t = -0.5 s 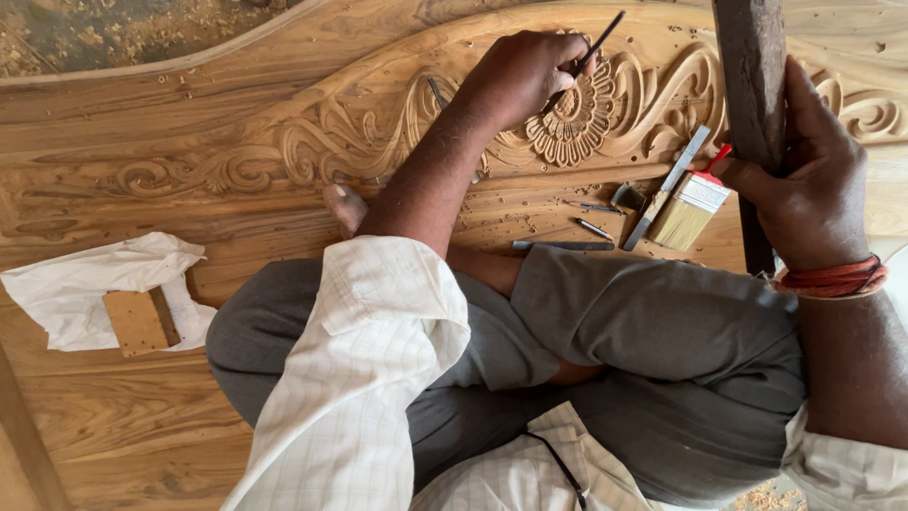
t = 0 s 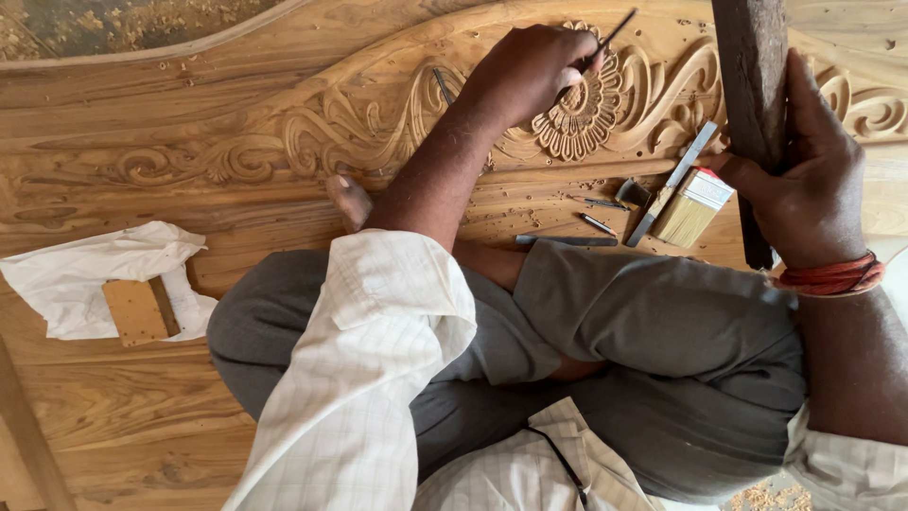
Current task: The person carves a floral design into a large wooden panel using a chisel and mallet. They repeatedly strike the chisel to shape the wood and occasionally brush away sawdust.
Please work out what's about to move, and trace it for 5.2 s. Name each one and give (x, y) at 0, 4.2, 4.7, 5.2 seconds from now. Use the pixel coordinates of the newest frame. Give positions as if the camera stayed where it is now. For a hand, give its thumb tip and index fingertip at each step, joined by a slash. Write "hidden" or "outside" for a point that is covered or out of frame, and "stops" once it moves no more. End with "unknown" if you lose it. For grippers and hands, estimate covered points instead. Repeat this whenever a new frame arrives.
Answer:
thin steel chisel: (596, 53) (522, 76) (518, 81) (519, 67)
left hand: (577, 67)/(589, 64) (509, 71)/(496, 52) (509, 79)/(491, 65) (508, 62)/(492, 48)

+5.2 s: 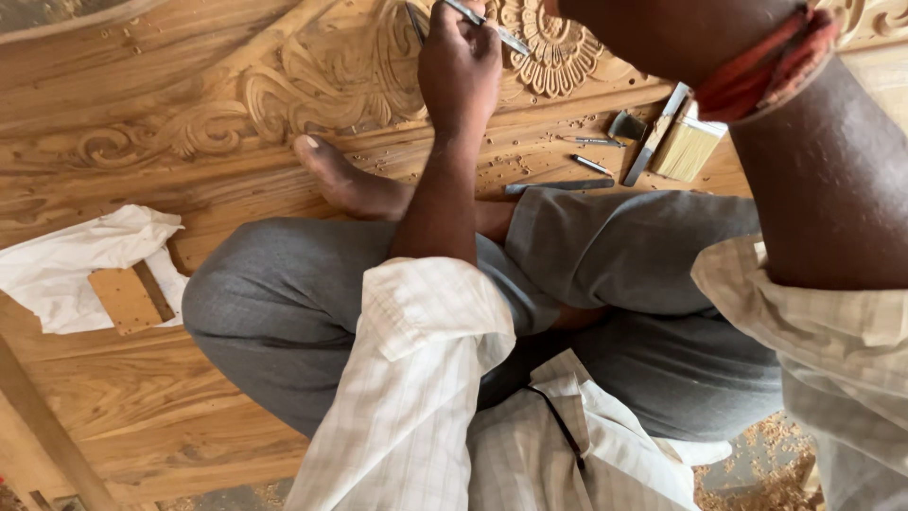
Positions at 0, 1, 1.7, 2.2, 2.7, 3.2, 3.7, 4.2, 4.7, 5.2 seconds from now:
dark wooden mallet stick: hidden (791, 124) (770, 122) (748, 126) (724, 126) (731, 117) (711, 77) (655, 53) (680, 64) (707, 69)
thin steel chisel: (487, 26) hidden hidden (415, 86) stops
flat steel chisel: (416, 27) (416, 27) (432, 50) (456, 44) (479, 14) (546, 24) hidden hidden hidden hidden
left hand: (486, 21)/(468, 8) (407, 63)/(385, 53) (457, 67)/(448, 63) (465, 81)/(468, 69) (500, 41)/(497, 33) (557, 21)/(558, 8) (531, 32)/(549, 8) (535, 33)/(554, 14) (550, 19)/(552, 27) (545, 31)/(545, 24)

